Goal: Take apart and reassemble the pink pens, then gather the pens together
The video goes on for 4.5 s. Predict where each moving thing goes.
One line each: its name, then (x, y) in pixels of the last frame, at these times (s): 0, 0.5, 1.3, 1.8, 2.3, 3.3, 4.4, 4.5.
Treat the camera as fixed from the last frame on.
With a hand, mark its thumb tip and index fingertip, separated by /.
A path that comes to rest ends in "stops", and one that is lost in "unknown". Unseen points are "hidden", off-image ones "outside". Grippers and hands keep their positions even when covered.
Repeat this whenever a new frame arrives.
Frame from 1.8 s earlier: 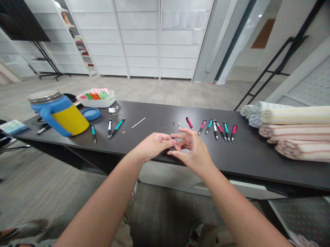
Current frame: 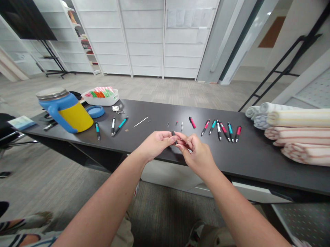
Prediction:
right hand: (178, 145)/(190, 149) (178, 144)/(190, 149) (178, 145)/(188, 145) (175, 148)/(183, 144) (177, 147)/(185, 146) (177, 145)/(189, 146) stops

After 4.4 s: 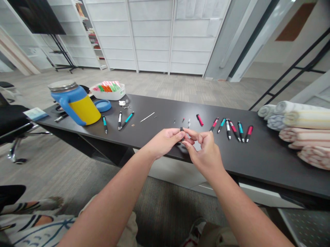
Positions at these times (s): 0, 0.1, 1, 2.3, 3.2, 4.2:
black pen grip with tip: (182, 132) (182, 132) (182, 132) (153, 123) (166, 125) hidden
left hand: (188, 133)/(189, 142) (188, 133)/(190, 141) (187, 135)/(192, 138) (158, 114)/(162, 117) (167, 126)/(167, 126) (168, 126)/(167, 125)
right hand: (185, 141)/(198, 143) (185, 142)/(198, 144) (184, 143)/(190, 137) (191, 115)/(190, 116) (189, 120)/(187, 121) (200, 118)/(197, 117)

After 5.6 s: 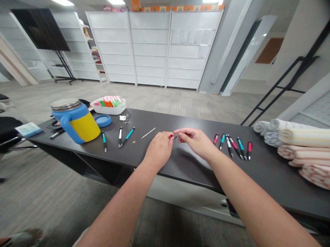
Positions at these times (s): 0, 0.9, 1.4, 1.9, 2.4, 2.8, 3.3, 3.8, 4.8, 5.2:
pink pen barrel: (171, 137) (179, 140) (180, 143) (174, 135) (145, 130) (145, 131) (167, 135) (169, 133) (171, 136) (147, 129)
white ink refill: (148, 132) (148, 132) (148, 132) (148, 132) (148, 132) (151, 130) (182, 130) (186, 128) (186, 132) (157, 124)
left hand: (172, 139)/(174, 137) (179, 146)/(177, 145) (180, 148)/(180, 149) (175, 141)/(175, 145) (148, 134)/(145, 133) (144, 133)/(142, 136) (170, 137)/(169, 140) (168, 136)/(170, 138) (170, 138)/(171, 140) (154, 132)/(150, 132)
right hand: (178, 135)/(174, 134) (189, 125)/(188, 130) (181, 132)/(182, 135) (177, 135)/(170, 132) (180, 132)/(174, 133) (179, 134)/(173, 138) (174, 139)/(170, 138) (189, 124)/(185, 126) (179, 133)/(176, 130) (180, 133)/(178, 131)

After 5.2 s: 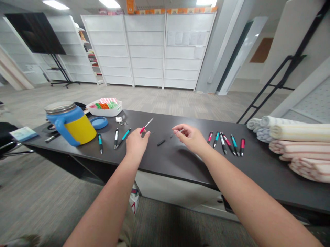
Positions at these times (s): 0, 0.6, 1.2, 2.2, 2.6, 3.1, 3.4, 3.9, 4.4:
pink pen barrel: (142, 130) (150, 131) (162, 133) (155, 124) (169, 133) (170, 134) (170, 134) (168, 133) (169, 131)
white ink refill: (148, 123) (157, 128) (164, 122) (156, 117) (176, 128) stops
small pen spring: (153, 132) (161, 133) (171, 133) (176, 129) (174, 130) (175, 130) (175, 130) (179, 126) (184, 123)
left hand: (149, 133)/(146, 133) (153, 133)/(151, 134) (172, 134)/(171, 138) (158, 125)/(163, 126) (171, 134)/(173, 135) (174, 135)/(175, 139) (174, 136)/(175, 140) (171, 134)/(174, 136) (170, 134)/(174, 135)
right hand: (174, 132)/(173, 131) (171, 134)/(172, 136) (172, 136)/(170, 134) (175, 130)/(177, 130) (175, 130)/(174, 130) (176, 130)/(176, 133) (175, 130)/(175, 133) (175, 131)/(176, 127) (186, 121)/(186, 120)

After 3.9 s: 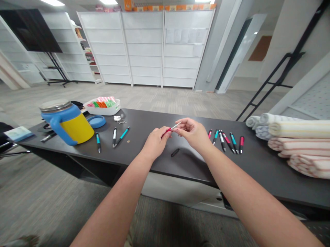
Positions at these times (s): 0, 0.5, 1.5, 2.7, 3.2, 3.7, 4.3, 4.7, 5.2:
black pen grip with tip: (175, 152) (175, 152) (175, 152) (175, 152) (175, 152) (174, 153) (189, 118) (187, 119) (180, 125)
white ink refill: (175, 126) (175, 124) (174, 127) (176, 128) (174, 124) (168, 120) (172, 123) (174, 125) (173, 129)
left hand: (170, 132)/(173, 135) (169, 132)/(173, 133) (170, 133)/(173, 135) (172, 135)/(175, 138) (169, 132)/(172, 135) (164, 129)/(167, 130) (166, 131)/(169, 132) (169, 132)/(171, 135) (170, 134)/(172, 135)
right hand: (174, 129)/(175, 125) (184, 119)/(184, 117) (179, 124)/(180, 120) (175, 130)/(174, 132) (173, 133)/(173, 129) (174, 155)/(173, 154) (189, 118)/(191, 115) (188, 117)/(191, 115) (180, 126)/(182, 122)

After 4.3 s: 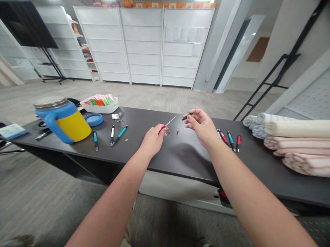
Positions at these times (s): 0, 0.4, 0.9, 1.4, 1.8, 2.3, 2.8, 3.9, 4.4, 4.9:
pink pen barrel: (163, 128) (165, 129) (166, 131) (168, 132) (169, 132) (168, 133) (168, 134) (166, 135) (167, 136) (162, 129)
black pen grip with tip: (187, 117) (186, 117) (179, 124) (175, 128) (175, 130) (175, 132) (175, 134) (174, 135) (175, 135) (169, 124)
left hand: (165, 129)/(168, 131) (167, 131)/(170, 134) (169, 132)/(170, 134) (170, 134)/(172, 136) (170, 133)/(172, 136) (170, 135)/(172, 135) (170, 137)/(171, 136) (170, 137)/(170, 137) (170, 138)/(170, 137) (165, 130)/(165, 129)
right hand: (187, 116)/(189, 113) (187, 116)/(189, 114) (179, 125)/(181, 121) (175, 132)/(177, 128) (175, 131)/(177, 131) (175, 129)/(182, 138) (175, 129)/(186, 138) (175, 134)/(176, 138) (175, 138)/(175, 139) (179, 125)/(177, 125)

